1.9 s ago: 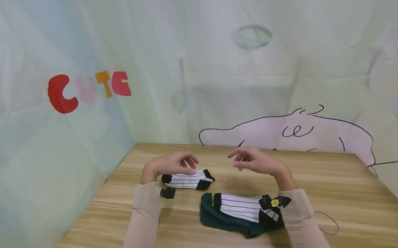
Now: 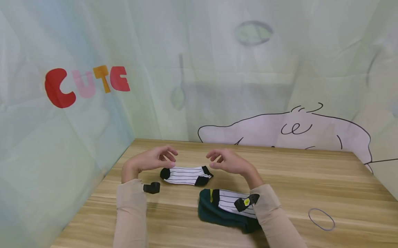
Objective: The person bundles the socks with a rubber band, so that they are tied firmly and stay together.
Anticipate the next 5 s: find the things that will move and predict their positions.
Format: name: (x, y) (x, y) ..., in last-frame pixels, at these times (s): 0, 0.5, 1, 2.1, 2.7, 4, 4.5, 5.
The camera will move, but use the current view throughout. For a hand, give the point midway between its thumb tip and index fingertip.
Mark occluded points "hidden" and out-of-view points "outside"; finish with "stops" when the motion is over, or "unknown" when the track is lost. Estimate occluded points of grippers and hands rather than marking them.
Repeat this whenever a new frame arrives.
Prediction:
white striped sock with black toe and heel: (186, 176) (186, 176) (186, 176) (186, 176) (186, 176) (193, 176) (195, 174) (199, 172)
left hand: (169, 159) (166, 161) (166, 164) (162, 168) (162, 171) (166, 167) (168, 164) (170, 164)
right hand: (201, 161) (200, 163) (197, 165) (198, 170) (197, 173) (203, 167) (205, 165) (209, 165)

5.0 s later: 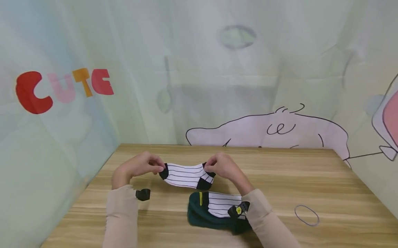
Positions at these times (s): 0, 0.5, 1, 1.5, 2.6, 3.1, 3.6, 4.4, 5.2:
white striped sock with black toe and heel: (187, 176) (192, 175) (194, 176) (200, 176) (213, 180) (219, 182) (223, 182) (227, 187) (228, 189)
left hand: (157, 168) (161, 169) (164, 168) (167, 167) (177, 170) (182, 171) (186, 174) (190, 177) (192, 178)
right hand: (198, 168) (205, 168) (209, 170) (216, 171) (231, 175) (238, 176) (243, 175) (248, 180) (247, 183)

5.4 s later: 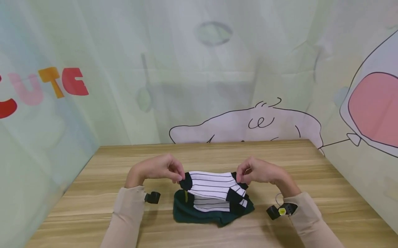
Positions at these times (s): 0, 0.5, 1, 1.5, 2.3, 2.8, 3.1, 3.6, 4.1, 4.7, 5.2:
white striped sock with black toe and heel: (213, 186) (213, 188) (214, 191) (214, 193) (215, 196) (215, 197) (215, 197) (214, 196) (206, 194) (202, 193) (201, 194)
stack of dark green and striped socks: (212, 209) (212, 209) (212, 209) (212, 209) (212, 209) (212, 209) (212, 209) (212, 209) (205, 207) (200, 207) (200, 207)
left hand: (175, 178) (177, 180) (178, 185) (177, 187) (178, 191) (178, 192) (177, 191) (177, 191) (171, 187) (169, 184) (176, 179)
right hand: (232, 180) (231, 179) (232, 182) (231, 184) (231, 187) (231, 189) (231, 189) (230, 190) (223, 187) (219, 186) (220, 185)

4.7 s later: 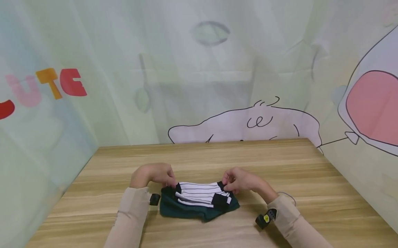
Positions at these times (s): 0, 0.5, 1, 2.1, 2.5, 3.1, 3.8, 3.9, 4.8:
left hand: (168, 184) (174, 179) (182, 176) (200, 181) (204, 184) (207, 184) (212, 186) (212, 186) (215, 188)
right hand: (217, 186) (218, 185) (224, 185) (235, 179) (238, 179) (246, 179) (262, 179) (263, 179) (268, 185)

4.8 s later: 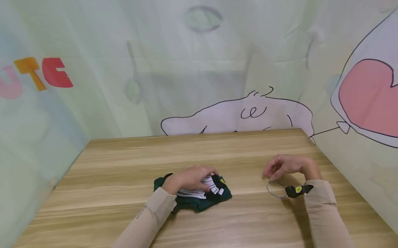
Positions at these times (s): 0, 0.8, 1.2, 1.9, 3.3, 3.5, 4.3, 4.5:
white striped sock with black toe and heel: (195, 190) (191, 190) (191, 190) (190, 190) (186, 177) (187, 176) (188, 171) (187, 170)
stack of dark green and striped socks: (193, 199) (191, 199) (191, 200) (191, 201) (192, 184) (193, 182) (194, 176) (195, 175)
thin blue rubber band: (277, 189) (277, 189) (277, 190) (277, 190) (262, 171) (259, 170) (256, 164) (255, 162)
left hand: (208, 180) (205, 177) (205, 177) (207, 175) (196, 161) (196, 159) (196, 146) (194, 144)
right hand: (260, 176) (261, 181) (262, 183) (262, 182) (255, 164) (253, 161) (250, 156) (247, 155)

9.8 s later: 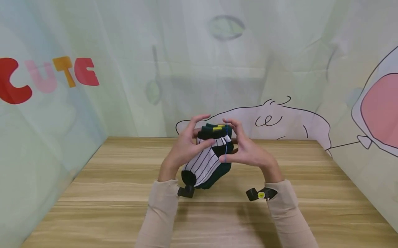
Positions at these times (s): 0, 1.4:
white striped sock with black toe and heel: (205, 163) (209, 173)
thin blue rubber band: (226, 143) (218, 148)
left hand: (204, 129) (215, 142)
right hand: (214, 138) (208, 147)

